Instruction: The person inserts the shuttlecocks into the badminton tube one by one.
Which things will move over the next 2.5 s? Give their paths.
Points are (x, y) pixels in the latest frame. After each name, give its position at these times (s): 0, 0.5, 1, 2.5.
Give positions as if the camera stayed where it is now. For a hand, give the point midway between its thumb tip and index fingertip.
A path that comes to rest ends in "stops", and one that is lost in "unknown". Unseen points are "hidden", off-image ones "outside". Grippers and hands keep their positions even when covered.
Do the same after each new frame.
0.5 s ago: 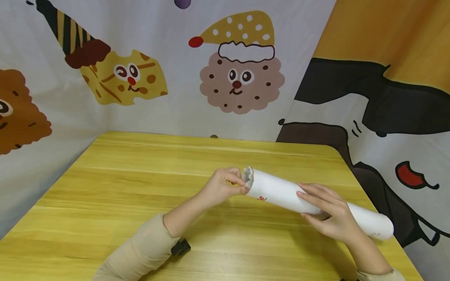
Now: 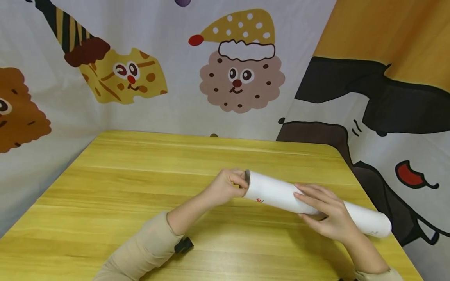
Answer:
white badminton tube: (317, 204) (315, 204) (315, 200) (317, 193)
left hand: (250, 193) (248, 195) (242, 189) (202, 163)
right hand: (300, 206) (297, 206) (298, 200) (290, 183)

